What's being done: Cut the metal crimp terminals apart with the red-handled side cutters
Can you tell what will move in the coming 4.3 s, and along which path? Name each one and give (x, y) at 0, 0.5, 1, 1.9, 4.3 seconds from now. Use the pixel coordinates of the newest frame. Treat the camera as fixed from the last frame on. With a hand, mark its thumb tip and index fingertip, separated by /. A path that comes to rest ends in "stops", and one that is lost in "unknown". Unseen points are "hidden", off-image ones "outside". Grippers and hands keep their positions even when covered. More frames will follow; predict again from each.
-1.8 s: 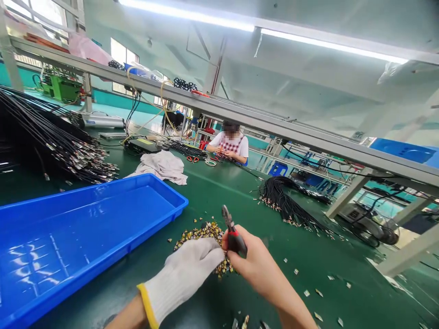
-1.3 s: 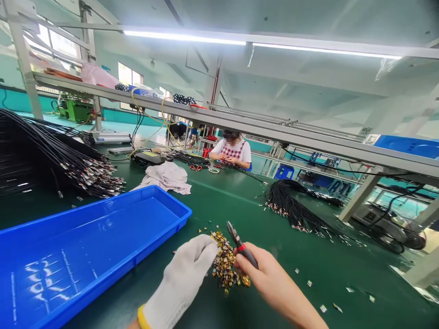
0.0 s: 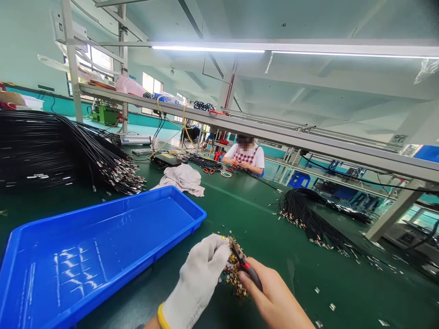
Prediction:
red-and-black handled side cutters: (244, 264) (245, 263) (242, 264) (241, 262) (293, 241)
left hand: (225, 245)/(229, 255) (225, 245)/(230, 260) (224, 243)/(227, 257) (225, 246)/(228, 245) (296, 317)/(296, 326)
right hand: (237, 271)/(236, 279) (240, 267)/(244, 282) (233, 268)/(233, 275) (230, 265)/(234, 286) (297, 249)/(294, 258)

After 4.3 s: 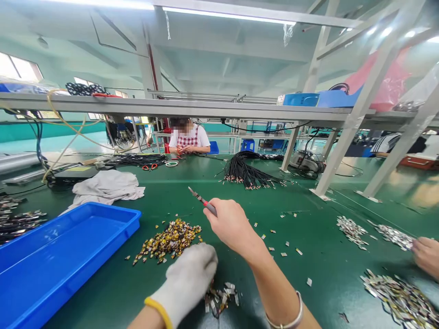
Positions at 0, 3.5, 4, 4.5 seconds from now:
red-and-black handled side cutters: (206, 204) (205, 248) (210, 243) (214, 236)
right hand: (208, 209)/(209, 216) (214, 262)/(208, 260) (208, 261)/(210, 256) (207, 251)/(209, 250)

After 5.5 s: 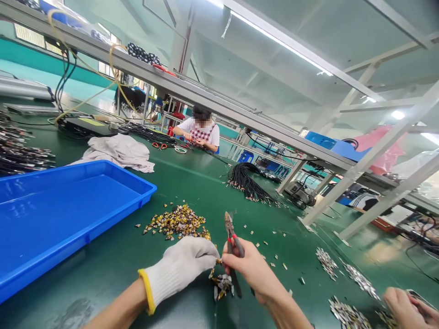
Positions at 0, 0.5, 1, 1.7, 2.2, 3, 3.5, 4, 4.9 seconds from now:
red-and-black handled side cutters: (232, 243) (247, 229) (210, 201) (210, 205) (207, 207) (198, 223) (198, 223) (196, 223) (201, 204)
small metal terminal piece: (219, 260) (210, 231) (193, 212) (197, 219) (189, 215) (183, 208) (183, 209) (182, 211) hidden
left hand: (210, 259)/(216, 265) (205, 232)/(203, 244) (187, 215)/(190, 212) (192, 219)/(190, 233) (184, 214)/(188, 221) (180, 210)/(186, 218) (180, 211)/(185, 224) (179, 213)/(184, 222) unknown
right hand: (223, 256)/(225, 257) (239, 231)/(241, 241) (201, 202)/(202, 215) (202, 214)/(201, 216) (201, 211)/(199, 221) (192, 229)/(190, 235) (193, 228)/(196, 237) (190, 225)/(197, 234) (202, 213)/(201, 216)

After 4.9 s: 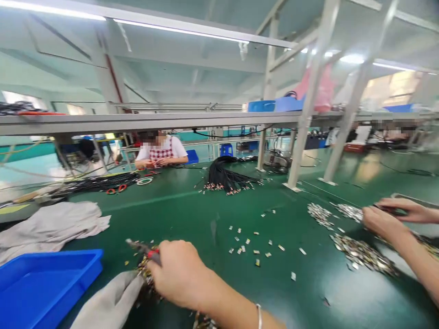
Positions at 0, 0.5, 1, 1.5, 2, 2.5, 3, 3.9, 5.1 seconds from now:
red-and-black handled side cutters: (151, 253) (153, 235) (183, 262) (198, 306) (163, 248) (156, 257) (161, 260) (163, 248) (157, 286)
small metal terminal piece: hidden hidden hidden hidden (151, 285) (143, 287) (140, 285) (131, 284) (128, 290)
right hand: (152, 267)/(159, 265) (156, 252)/(163, 241) (193, 273)/(192, 278) (215, 313)/(206, 313) (149, 273)/(155, 266) (141, 284)/(146, 281) (150, 273)/(156, 280) (145, 272)/(154, 268) (149, 302)/(150, 308)

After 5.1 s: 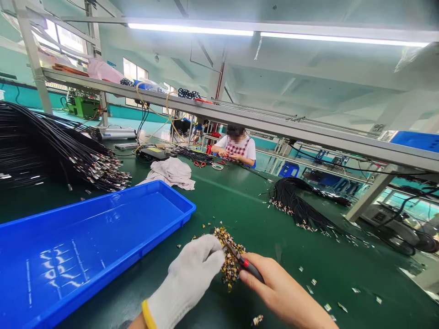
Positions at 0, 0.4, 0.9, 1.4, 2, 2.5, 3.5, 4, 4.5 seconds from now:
red-and-black handled side cutters: (244, 262) (244, 264) (241, 267) (242, 271) (240, 272) (238, 272) (228, 262) (250, 240) (273, 227)
small metal terminal piece: (225, 247) (225, 249) (224, 253) (223, 254) (222, 256) (220, 256) (217, 246) hidden hidden
left hand: (221, 251)/(224, 261) (220, 254)/(223, 266) (221, 258)/(223, 270) (220, 261)/(222, 273) (217, 263)/(213, 272) (214, 264)/(210, 272) (215, 247)/(212, 259) (244, 265)/(238, 274) (255, 268)/(253, 268)
right hand: (239, 270)/(235, 274) (239, 273)/(232, 273) (238, 276)/(234, 279) (239, 283)/(233, 284) (238, 286)/(230, 286) (236, 283)/(235, 290) (220, 265)/(224, 280) (251, 247)/(248, 250) (271, 236)/(270, 245)

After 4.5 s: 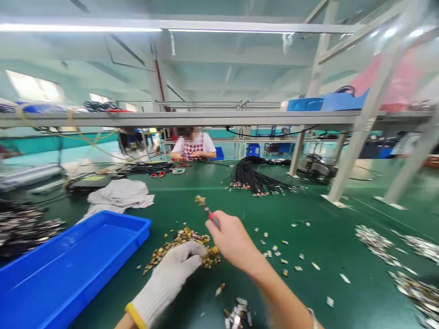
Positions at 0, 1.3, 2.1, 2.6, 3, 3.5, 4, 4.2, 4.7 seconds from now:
red-and-black handled side cutters: (211, 215) (195, 235) (202, 233) (199, 240) (198, 235) (183, 257) (185, 257) (186, 259) (188, 259)
small metal terminal piece: (206, 256) (181, 251) (183, 250) (181, 254) (180, 251) (169, 247) (164, 247) stops
left hand: (205, 256)/(206, 257) (173, 254)/(182, 262) (178, 257)/(183, 247) (176, 252)/(185, 274) (178, 254)/(185, 268) (162, 250)/(173, 257) (157, 251)/(167, 262) (159, 252)/(170, 257) (160, 254)/(171, 259)
right hand: (210, 223)/(210, 232) (184, 240)/(188, 254) (188, 245)/(190, 246) (187, 249)/(187, 252) (185, 245)/(187, 249) (173, 264)/(176, 279) (175, 269)/(178, 274) (177, 270)/(177, 268) (180, 267)/(184, 275)

